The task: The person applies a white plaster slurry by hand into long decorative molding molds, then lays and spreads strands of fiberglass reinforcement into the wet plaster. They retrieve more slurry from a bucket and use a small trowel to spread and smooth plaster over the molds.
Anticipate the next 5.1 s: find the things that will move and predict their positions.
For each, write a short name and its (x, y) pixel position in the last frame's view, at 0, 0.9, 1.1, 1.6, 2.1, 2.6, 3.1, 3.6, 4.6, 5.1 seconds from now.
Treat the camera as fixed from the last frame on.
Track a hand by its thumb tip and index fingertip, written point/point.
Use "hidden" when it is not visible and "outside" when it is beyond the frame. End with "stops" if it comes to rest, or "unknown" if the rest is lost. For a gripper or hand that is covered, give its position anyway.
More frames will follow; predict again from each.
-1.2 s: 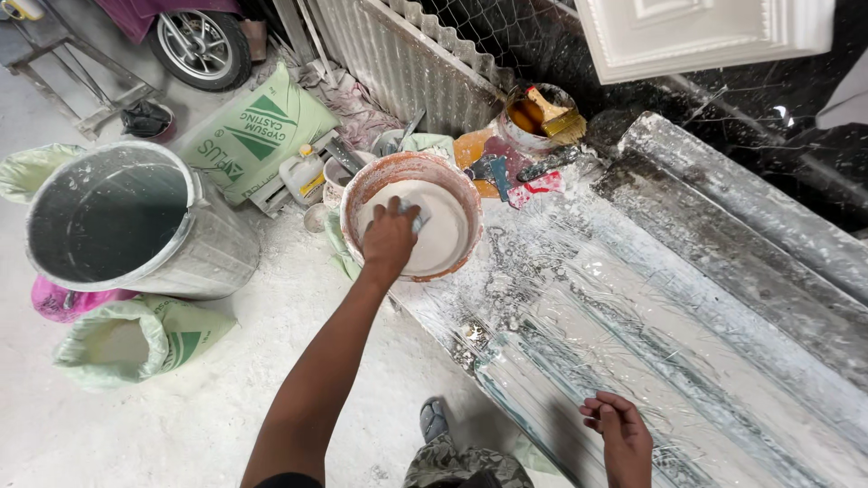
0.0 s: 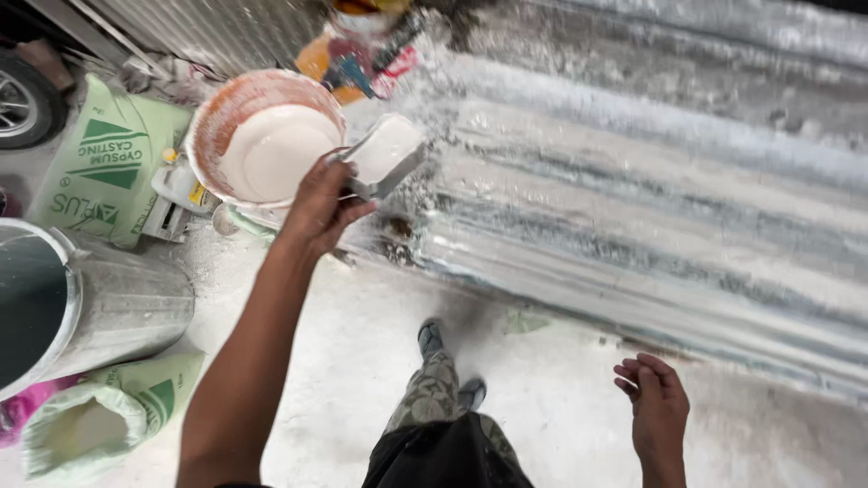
small gray plastic scoop: (384, 155) (447, 227) (484, 236) (663, 284) outside outside outside outside outside (721, 330)
left hand: (351, 170)/(358, 154) (431, 225)/(433, 211) (469, 229)/(471, 216) (650, 271)/(650, 254) outside outside outside outside outside (729, 345)/(723, 329)
right hand: (649, 371)/(642, 360) (662, 458)/(659, 444) (677, 477)/(674, 462) outside outside outside outside outside outside outside

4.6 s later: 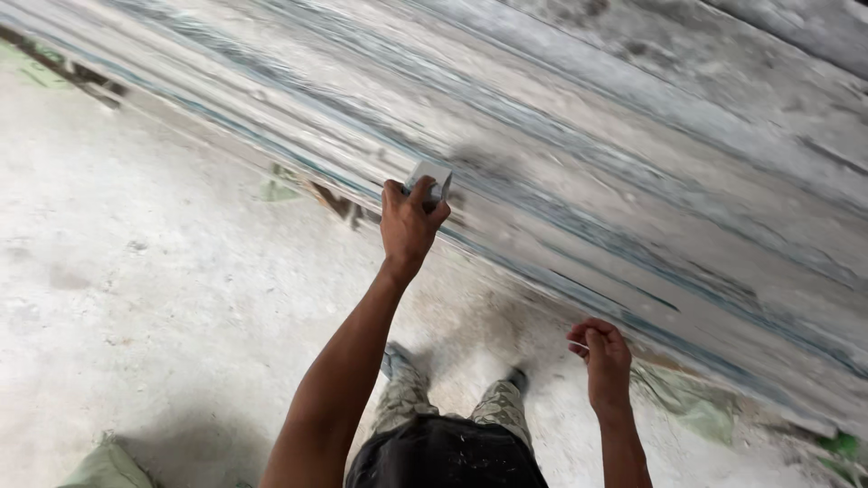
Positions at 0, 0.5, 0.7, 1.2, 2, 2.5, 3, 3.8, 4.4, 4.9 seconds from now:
small gray plastic scoop: (429, 183) (178, 67) (53, 3) outside outside outside outside outside hidden hidden
left hand: (443, 205)/(430, 181) (210, 98)/(184, 69) (104, 50)/(70, 17) outside outside outside outside outside outside (351, 103)/(311, 75)
right hand: (593, 331)/(586, 322) (406, 201)/(402, 196) (321, 150)/(317, 150) (204, 71)/(206, 73) (204, 33)/(207, 34) outside outside outside (282, 6)/outside (496, 100)/(480, 68)

